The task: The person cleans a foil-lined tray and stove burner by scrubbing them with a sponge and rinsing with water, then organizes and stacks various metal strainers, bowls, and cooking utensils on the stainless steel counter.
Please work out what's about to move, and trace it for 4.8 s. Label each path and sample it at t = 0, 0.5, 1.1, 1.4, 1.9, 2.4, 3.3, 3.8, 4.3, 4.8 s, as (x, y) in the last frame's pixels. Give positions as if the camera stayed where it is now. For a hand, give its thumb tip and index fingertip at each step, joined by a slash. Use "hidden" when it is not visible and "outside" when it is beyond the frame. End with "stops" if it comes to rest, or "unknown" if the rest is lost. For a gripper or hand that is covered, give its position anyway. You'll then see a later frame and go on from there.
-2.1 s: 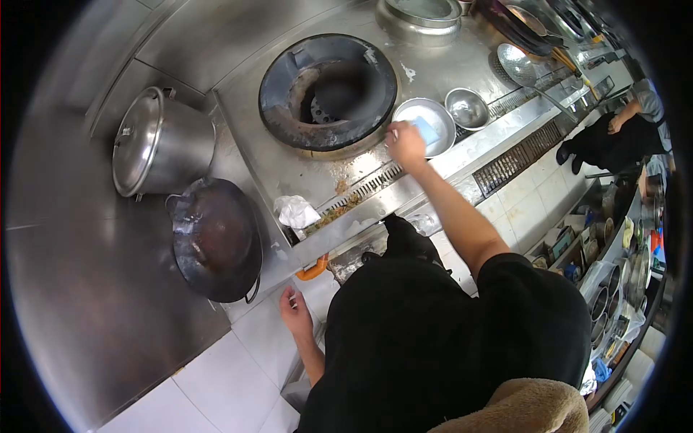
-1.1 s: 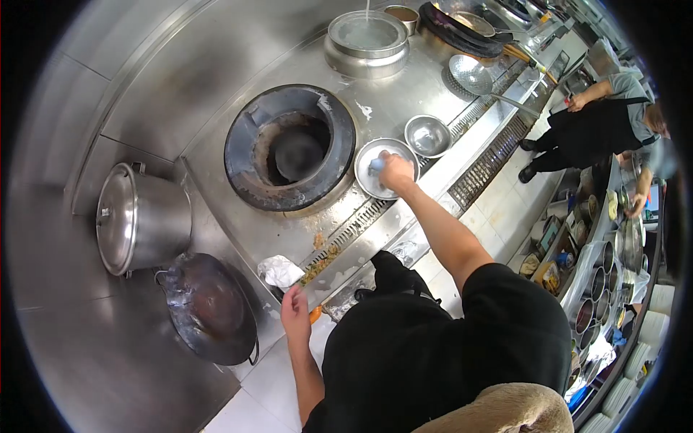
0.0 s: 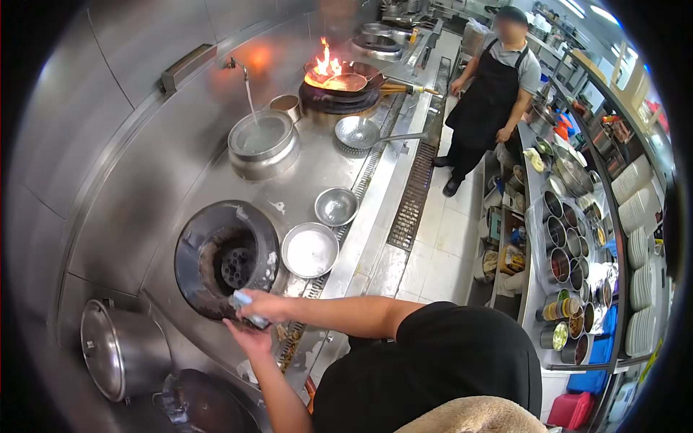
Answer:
blue sponge: (247, 306) (254, 311) (244, 305) (273, 354) (269, 356) (269, 334) (270, 283) (249, 324) (256, 380) hidden
black burner ring piece: (248, 309) (247, 322) (242, 313) (255, 335) (253, 347) (235, 337) (267, 303) (238, 327) (271, 346) hidden
left hand: (226, 317)/(242, 305) (227, 328)/(238, 314) (235, 322)/(237, 316) (232, 335)/(236, 332) (230, 355)/(231, 359) (243, 337)/(242, 334) (242, 304)/(254, 299) (221, 337)/(237, 327) outside (447, 432)/(444, 429)
right hand: (239, 315)/(232, 302) (249, 318)/(250, 302) (246, 312)/(248, 299) (241, 327)/(240, 336) (239, 347)/(240, 348) (238, 348)/(238, 354) (262, 300)/(260, 288) (240, 329)/(247, 324) (237, 368)/(231, 365) (295, 382)/(296, 375)

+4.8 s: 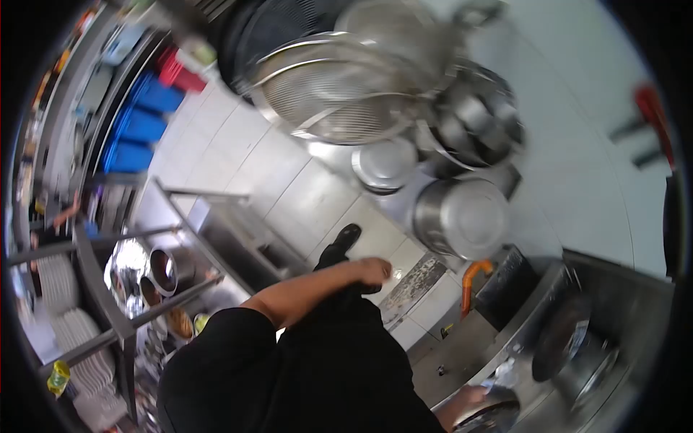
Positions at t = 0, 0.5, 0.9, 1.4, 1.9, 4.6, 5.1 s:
left hand: (388, 278)/(387, 277) (250, 184)/(256, 183) (227, 177)/(234, 178) (163, 140)/(169, 138) (200, 123)/(196, 117) unknown
right hand: (489, 389)/(483, 383) (291, 174)/(295, 171) (223, 148)/(225, 150) (229, 121)/(230, 123) (270, 139)/(277, 144) unknown

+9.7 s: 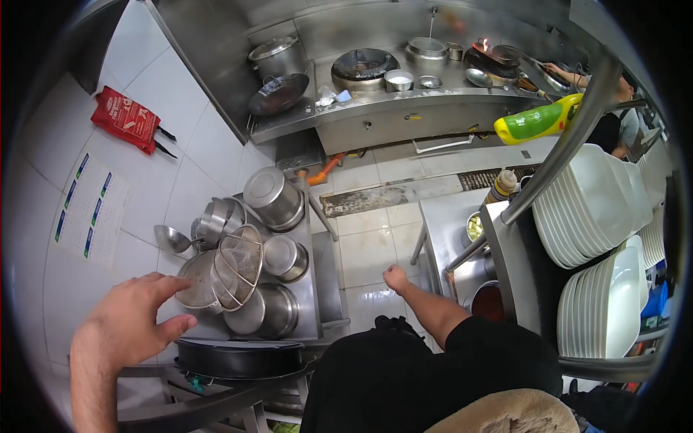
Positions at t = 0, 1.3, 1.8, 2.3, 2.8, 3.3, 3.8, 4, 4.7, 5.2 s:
right hand: (385, 272)/(388, 272) (401, 294)/(407, 296) stops

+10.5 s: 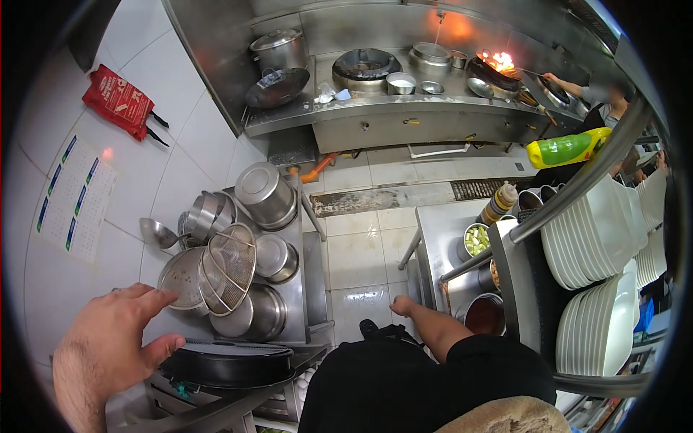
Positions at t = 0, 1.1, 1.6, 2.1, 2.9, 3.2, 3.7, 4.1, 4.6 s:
left hand: (180, 348)/(165, 299) (176, 343)/(164, 300) (172, 342)/(162, 298) stops

